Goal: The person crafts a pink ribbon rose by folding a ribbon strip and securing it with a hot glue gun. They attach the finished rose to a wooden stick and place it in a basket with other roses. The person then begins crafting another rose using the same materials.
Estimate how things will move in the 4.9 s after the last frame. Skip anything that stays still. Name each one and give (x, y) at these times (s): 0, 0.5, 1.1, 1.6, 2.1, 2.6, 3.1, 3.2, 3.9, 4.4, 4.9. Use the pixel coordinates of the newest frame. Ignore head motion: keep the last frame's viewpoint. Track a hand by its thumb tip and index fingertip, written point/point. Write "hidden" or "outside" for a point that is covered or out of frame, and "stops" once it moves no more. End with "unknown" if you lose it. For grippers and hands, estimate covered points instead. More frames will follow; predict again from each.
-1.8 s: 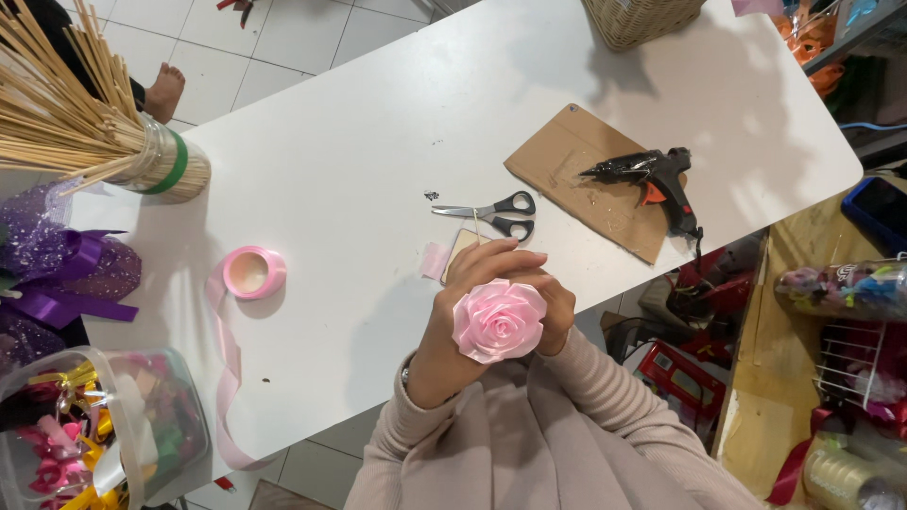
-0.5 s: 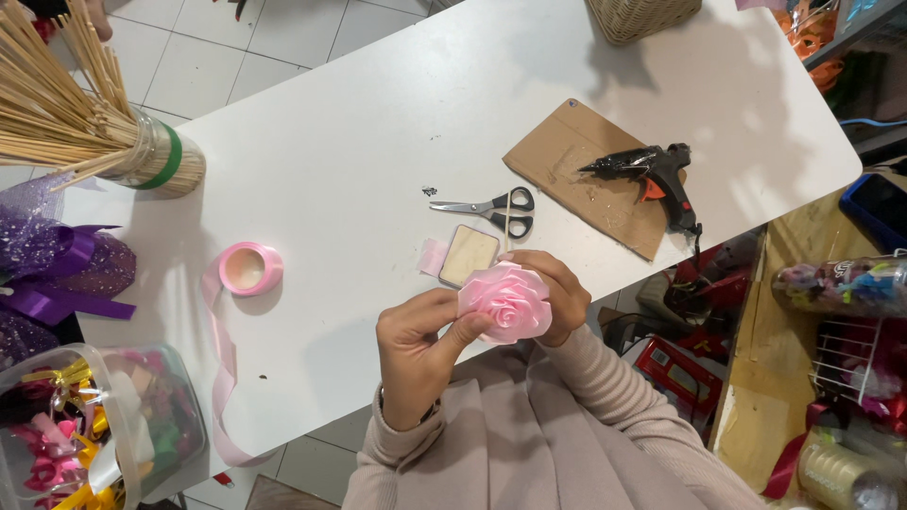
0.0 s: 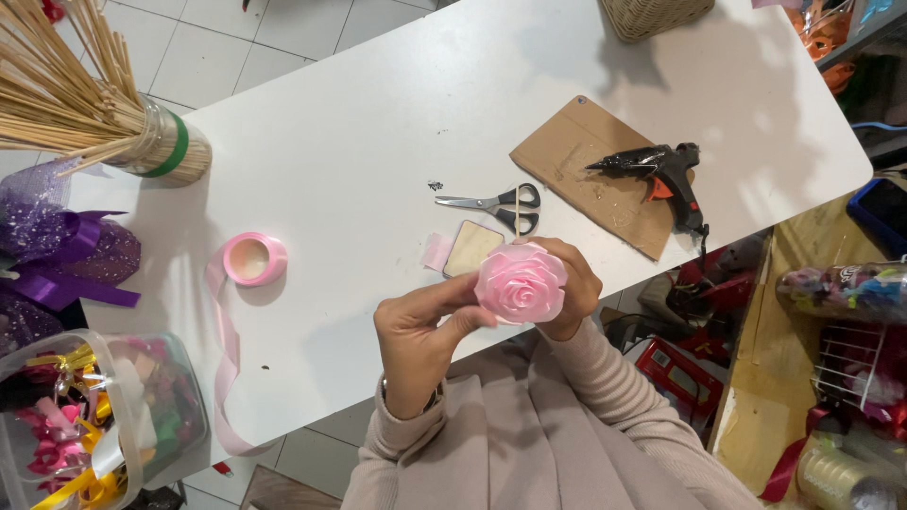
pink ribbon rose on a wooden stick: (522, 286) (520, 307) (517, 305) (513, 310) (514, 310) (524, 309) (568, 338) (581, 329) outside outside outside
left hand: (503, 311)/(485, 276) (541, 310)/(529, 272) (465, 333)/(489, 272) (484, 295)/(488, 292) (478, 315)/(483, 282) (489, 306)/(485, 286) (516, 287)/(519, 279) (513, 286)/(501, 263) (414, 273)/(429, 279) (486, 247)/(479, 255) (561, 207)/(558, 209)
right hand: (509, 286)/(524, 257) (515, 297)/(516, 276) (509, 299)/(520, 273) (503, 306)/(515, 275) (507, 309)/(516, 276) (515, 311)/(526, 284) (573, 310)/(599, 295) (593, 300)/(628, 294) outside outside outside

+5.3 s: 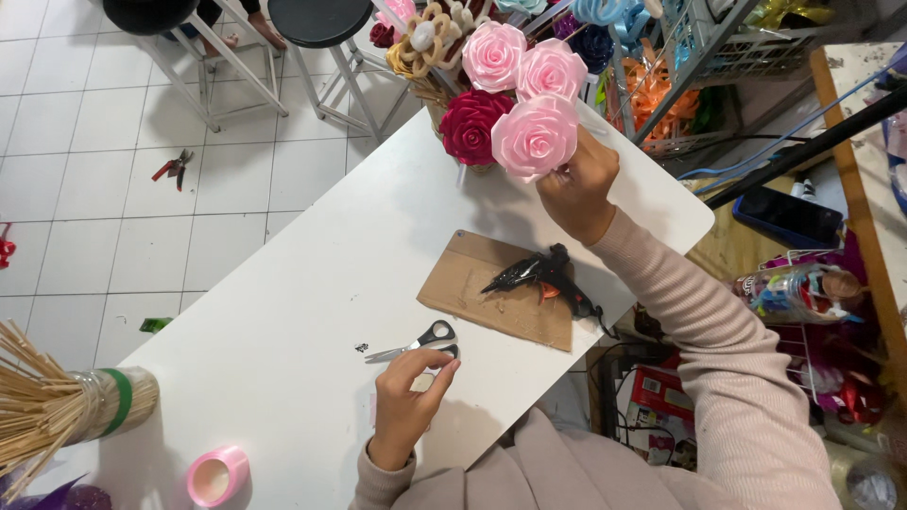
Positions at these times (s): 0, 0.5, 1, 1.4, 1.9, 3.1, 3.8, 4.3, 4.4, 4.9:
pink ribbon rose on a wooden stick: (536, 137) (523, 115) (516, 127) stops
left hand: (452, 362)/(450, 368) (449, 361)/(447, 366) (449, 363)/(450, 367) (455, 389)/(443, 347) (451, 442)/(500, 375) outside (338, 420)/(384, 387) (501, 185)/(507, 177) (507, 165)/(511, 163) (480, 223)/(483, 227)
right hand: (537, 138)/(550, 154) (517, 131)/(549, 158) (553, 164)/(549, 152) (506, 307)/(476, 285) (492, 424)/(489, 403) (459, 433)/(452, 431) (381, 478)/(375, 484) (459, 339)/(458, 331) (503, 299)/(502, 293) (552, 282)/(549, 275)

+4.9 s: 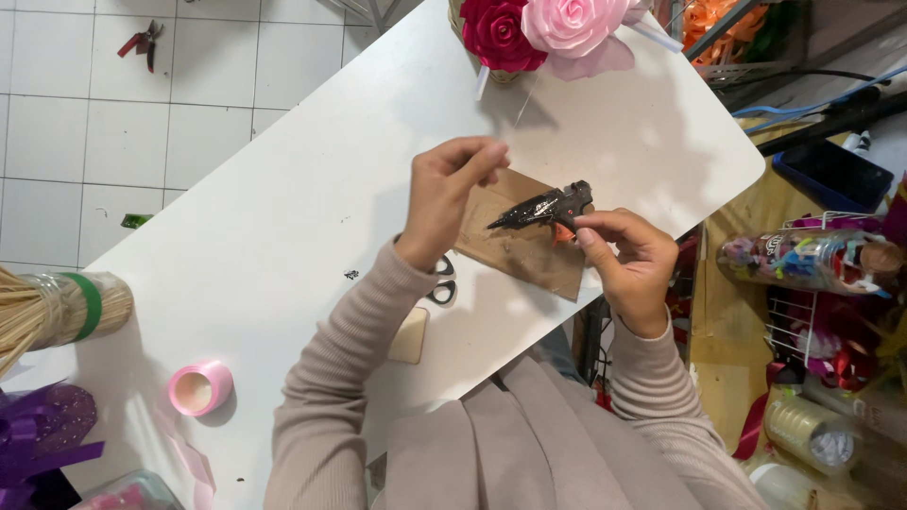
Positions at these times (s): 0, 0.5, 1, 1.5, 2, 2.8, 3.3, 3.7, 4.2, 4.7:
short pink ribbon strip: (369, 335) (369, 335) (369, 335) (369, 335) (369, 335) (369, 335) (369, 335) (369, 335) (377, 365) (356, 392)
black-handled scissors: (441, 280) (441, 280) (441, 280) (441, 280) (441, 280) (441, 280) (413, 275) stops
small cream rectangular block: (410, 336) (410, 336) (410, 336) (410, 336) (410, 336) (410, 336) (410, 336) (402, 334) (409, 336) (394, 324)
left hand: (504, 148)/(506, 152) (359, 366)/(376, 372) (382, 430)/(361, 398) (317, 400)/(311, 400) (308, 396)/(302, 402) (300, 387)/(297, 393) (254, 421)/(241, 433) (360, 371)/(335, 350) (366, 372)/(361, 369) (344, 392)/(323, 401)
right hand: (579, 228)/(577, 220) (483, 198)/(470, 206) (342, 345)/(287, 387) (412, 322)/(416, 334) (358, 351)/(367, 363) (348, 371)/(311, 351) (410, 329)/(398, 308) (397, 366)/(394, 327) (406, 371)/(417, 335) (404, 375)/(405, 337)

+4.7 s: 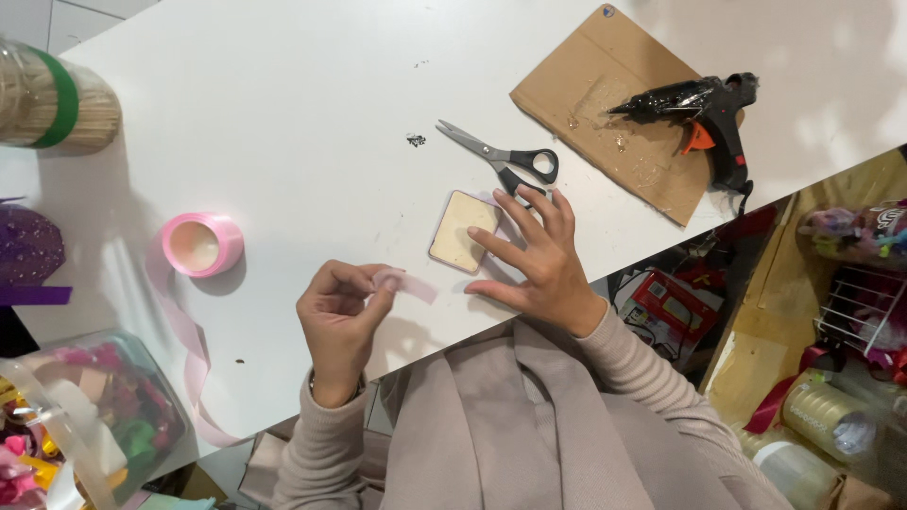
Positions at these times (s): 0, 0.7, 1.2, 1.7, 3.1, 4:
black hot glue gun: (701, 103) (715, 118) (800, 119) (809, 147) (791, 259) (838, 202)
short pink ribbon strip: (408, 286) (621, 145) (649, 189) (639, 197) (639, 169) (628, 162)
left hand: (397, 281)/(369, 287) (607, 144)/(605, 119) (640, 180)/(634, 182) (637, 184)/(635, 196) (635, 156)/(620, 193) (623, 147)/(606, 182)
right hand: (468, 277)/(479, 232) (699, 156)/(741, 143) (702, 198)/(713, 164) (756, 198)/(728, 169) (744, 294)/(751, 254) (797, 243)/(779, 215)

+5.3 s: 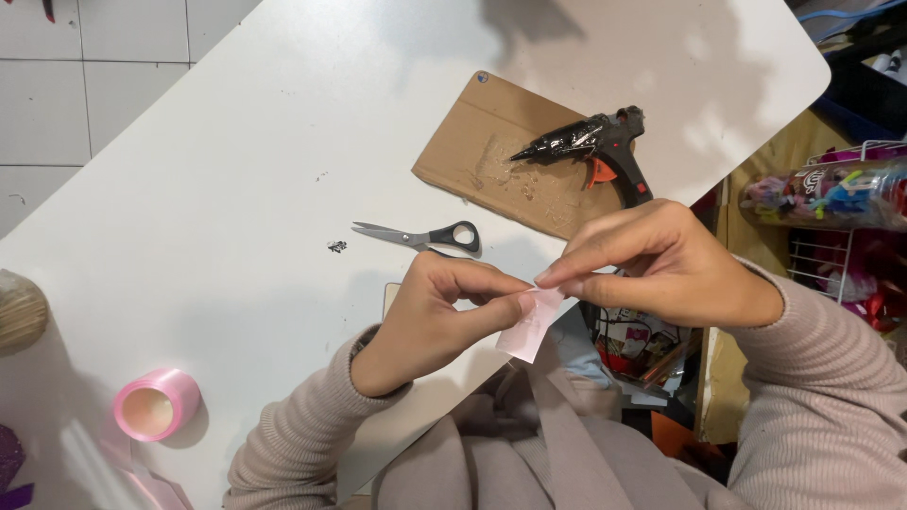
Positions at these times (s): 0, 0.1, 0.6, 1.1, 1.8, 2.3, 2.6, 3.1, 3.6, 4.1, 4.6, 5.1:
short pink ribbon strip: (530, 323) (530, 326) (530, 327) (520, 308) (499, 246) (526, 238) (544, 239) (545, 243) (544, 248) (513, 255) (510, 251) (506, 248)
left hand: (532, 301)/(547, 293) (532, 301)/(547, 296) (537, 297)/(541, 309) (526, 287)/(540, 287) (472, 234)/(491, 230) (396, 207)/(425, 195) (369, 195)/(401, 223) (503, 262)/(507, 250) (498, 273)/(522, 264) (507, 269)/(522, 259) (513, 285)/(519, 263) (511, 279)/(509, 265)
right hand: (565, 289)/(539, 277) (570, 287)/(545, 284) (587, 283)/(535, 294) (545, 277)/(542, 283) (544, 300)/(546, 286) (545, 260)/(551, 270) (560, 263)/(569, 273) (559, 267)/(570, 277) (560, 272)/(570, 282) (537, 280)/(544, 279) (531, 262)/(554, 258) (524, 258)/(531, 234)

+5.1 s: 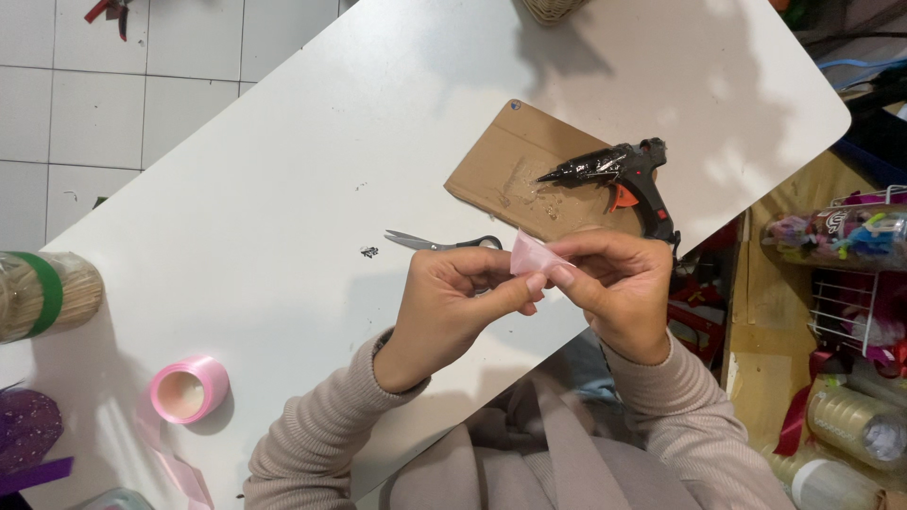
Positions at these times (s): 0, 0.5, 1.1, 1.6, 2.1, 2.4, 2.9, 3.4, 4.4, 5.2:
black hot glue gun: (621, 164) (621, 164) (621, 164) (621, 164) (621, 164) (621, 164) (621, 164) (621, 164) (691, 215) (651, 278)
short pink ribbon strip: (536, 256) (592, 231) (657, 217) (651, 200) (579, 217) (570, 217) (534, 229) (513, 243) (505, 243) (509, 260)
left hand: (539, 284)/(538, 272) (448, 268)/(445, 295) (249, 226)/(251, 232) (362, 206)/(355, 194) (353, 212)/(385, 266) (416, 230)/(437, 246) (529, 279)/(514, 233) (513, 253)/(512, 240) (497, 242)/(504, 237) (504, 258)/(510, 254)
right hand: (552, 268)/(558, 246) (606, 239)/(598, 235) (665, 225)/(649, 218) (661, 210)/(647, 217) (593, 224)/(581, 239) (584, 226)/(571, 239) (559, 239)/(543, 250) (526, 268)/(524, 271) (657, 258)/(673, 256) (626, 307)/(629, 280)

